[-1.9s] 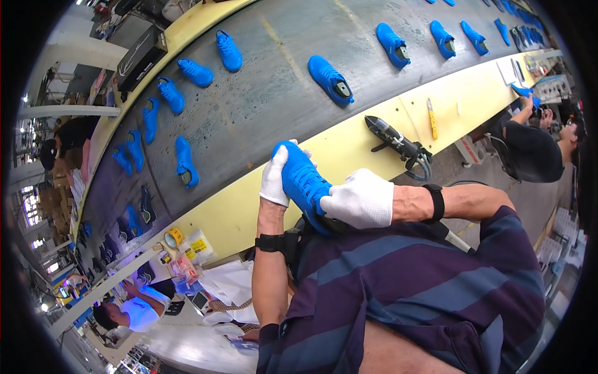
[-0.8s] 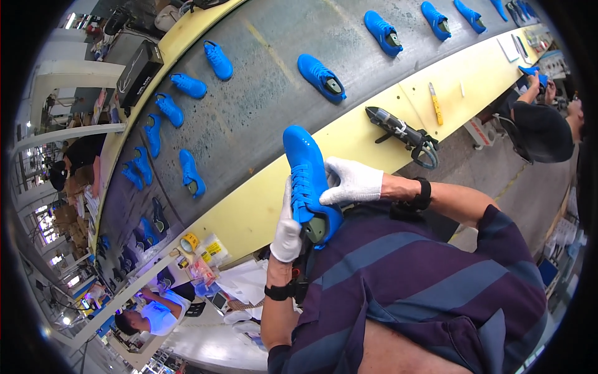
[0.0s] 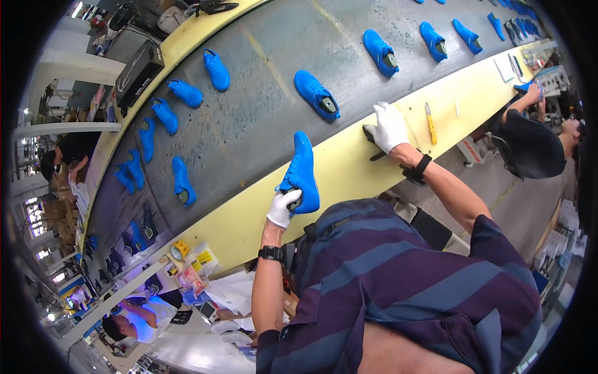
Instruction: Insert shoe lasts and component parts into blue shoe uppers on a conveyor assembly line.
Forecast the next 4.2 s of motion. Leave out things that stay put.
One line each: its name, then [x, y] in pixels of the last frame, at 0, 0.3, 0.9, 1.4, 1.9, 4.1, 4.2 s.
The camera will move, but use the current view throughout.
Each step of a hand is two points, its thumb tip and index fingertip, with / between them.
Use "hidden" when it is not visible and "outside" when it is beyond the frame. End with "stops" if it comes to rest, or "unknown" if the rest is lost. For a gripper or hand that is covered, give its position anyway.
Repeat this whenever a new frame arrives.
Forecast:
blue shoe upper on a last: [301, 176] [313, 167] [323, 156] [323, 155] [326, 156] [332, 153] [332, 153]
small black handheld iron: [385, 139] [384, 141] [335, 157] [348, 164] [336, 146] [362, 161] [362, 161]
left hand: [299, 192]/[301, 177] [316, 184]/[313, 179] [325, 180]/[321, 171] [326, 178]/[318, 171] [327, 178]/[319, 172] [336, 174]/[325, 170] [336, 174]/[325, 169]
right hand: [367, 120]/[373, 111] [370, 143]/[378, 138] [321, 167]/[334, 163] [336, 176]/[347, 171] [321, 154]/[332, 152] [352, 176]/[363, 169] [353, 176]/[364, 169]

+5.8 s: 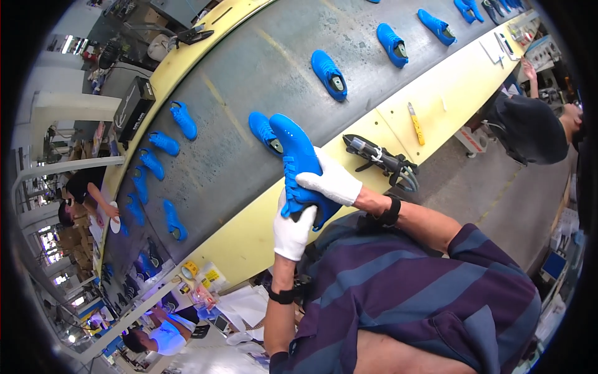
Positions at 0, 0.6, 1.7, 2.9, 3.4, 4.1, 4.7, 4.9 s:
blue shoe upper on a last: [301, 170] [278, 187] [256, 218] [202, 195] stops
blue shoe upper on a last: [264, 132] [264, 132] [264, 132] [242, 140] [265, 169] [289, 167] [291, 165] [294, 165]
left hand: [312, 209]/[298, 187] [260, 208]/[287, 190] [241, 200]/[265, 190] [212, 209]/[233, 200] [290, 189]/[276, 176] [305, 191]/[291, 184] [307, 189]/[296, 187] [307, 188]/[298, 186]
right hand: [297, 182]/[296, 150] [294, 176]/[284, 172] [285, 239]/[280, 229] [263, 163]/[269, 142] [279, 192]/[284, 172] [296, 191]/[290, 187] [298, 194]/[299, 186] [298, 190]/[302, 186]

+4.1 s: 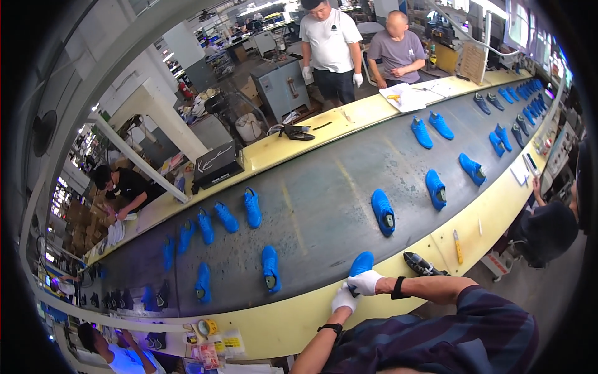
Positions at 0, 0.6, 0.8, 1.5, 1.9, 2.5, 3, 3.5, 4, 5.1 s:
blue shoe upper on a last: [360, 268] [361, 268] [363, 268] [366, 277] [370, 272] [365, 261] [364, 279] [370, 286] [371, 284] [376, 282]
small black handheld iron: [421, 266] [421, 266] [421, 266] [421, 266] [421, 266] [421, 266] [429, 265] [402, 275] [386, 300] [394, 297]
left hand: [360, 294]/[349, 287] [364, 292]/[353, 290] [364, 291]/[354, 290] [365, 295]/[360, 293] [368, 294]/[365, 291] [356, 284]/[353, 267] [355, 290]/[356, 285] [364, 305]/[363, 305] [367, 307]/[361, 308] [373, 305]/[365, 304]
right hand: [357, 289]/[353, 286] [357, 293]/[359, 288] [356, 290]/[360, 289] [361, 287]/[362, 281] [367, 277]/[368, 274] [370, 270]/[368, 264] [411, 257]/[416, 249] [392, 281]/[400, 277] [376, 302]/[384, 299] [386, 299]/[393, 298]

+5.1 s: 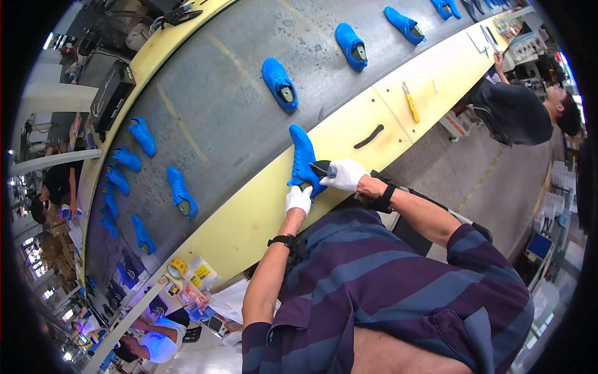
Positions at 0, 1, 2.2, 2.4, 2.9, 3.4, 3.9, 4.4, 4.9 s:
blue shoe upper on a last: [304, 162] [307, 159] [308, 155] [308, 155] [309, 156] [309, 154] [312, 155] [322, 151] [323, 130]
small black handheld iron: [334, 172] [343, 169] [326, 153] [334, 159] [324, 153] [319, 153] [368, 134] [377, 116] [384, 123]
left hand: [310, 187]/[302, 187] [313, 184]/[303, 184] [317, 180]/[307, 180] [317, 181]/[306, 180] [316, 180]/[305, 180] [317, 180]/[305, 181] [316, 179]/[311, 177] [319, 182]/[313, 183] [323, 185]/[313, 174]
right hand: [322, 182]/[331, 177] [333, 182]/[341, 174] [315, 165]/[324, 160] [324, 171]/[335, 166] [313, 163]/[325, 160] [311, 166]/[320, 160] [355, 144]/[360, 141] [367, 113]/[370, 103] [337, 149]/[326, 98]

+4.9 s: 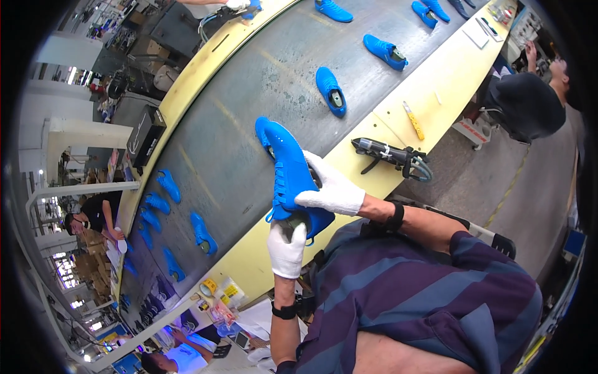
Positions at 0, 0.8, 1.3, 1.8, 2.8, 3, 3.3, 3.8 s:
blue shoe upper on a last: [293, 181] [278, 194] [267, 206] [270, 219] [300, 201] [302, 202] [302, 202] [279, 216]
small black handheld iron: [383, 151] [383, 151] [383, 151] [383, 151] [326, 184] [319, 188] [330, 174] [357, 153]
left hand: [300, 225]/[293, 216] [246, 217]/[294, 203] [249, 209]/[275, 199] [261, 211]/[285, 203] [288, 194]/[305, 190] [293, 191]/[309, 189] [290, 195]/[307, 191] [265, 213]/[287, 209]
right hand: [297, 200]/[294, 153] [280, 155]/[266, 166] [300, 195]/[295, 189] [291, 227]/[291, 216] [322, 206]/[332, 190] [313, 206]/[323, 192] [321, 196]/[333, 184] [344, 165]/[355, 157]

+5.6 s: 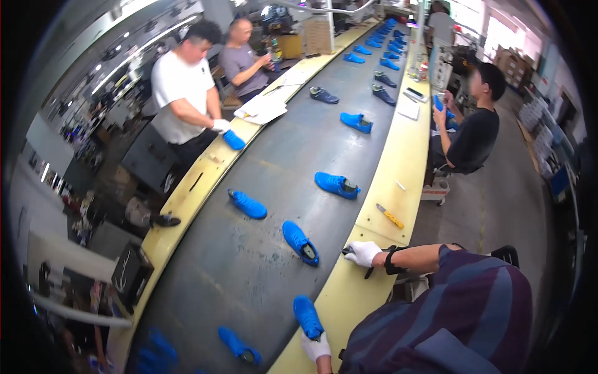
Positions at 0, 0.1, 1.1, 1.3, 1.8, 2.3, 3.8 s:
blue shoe upper on a last: [307, 317] [310, 317] [237, 350] stops
blue shoe upper on a last: [300, 242] [300, 242] [321, 312] [323, 311] [324, 308] [326, 315] [326, 310]
small black handheld iron: [359, 252] [359, 254] [365, 267] [365, 267] [365, 267] [365, 253] [382, 250]
left hand: [323, 334]/[304, 331] [327, 332]/[307, 330] [337, 328]/[321, 331] [335, 328]/[322, 331] [332, 327]/[320, 327] [331, 328]/[329, 326] [338, 325]/[340, 323]
right hand: [347, 256]/[351, 250] [349, 257]/[350, 250] [333, 330]/[330, 325] [331, 329]/[331, 325] [333, 332]/[329, 329] [355, 251]/[355, 240] [345, 273]/[343, 265]

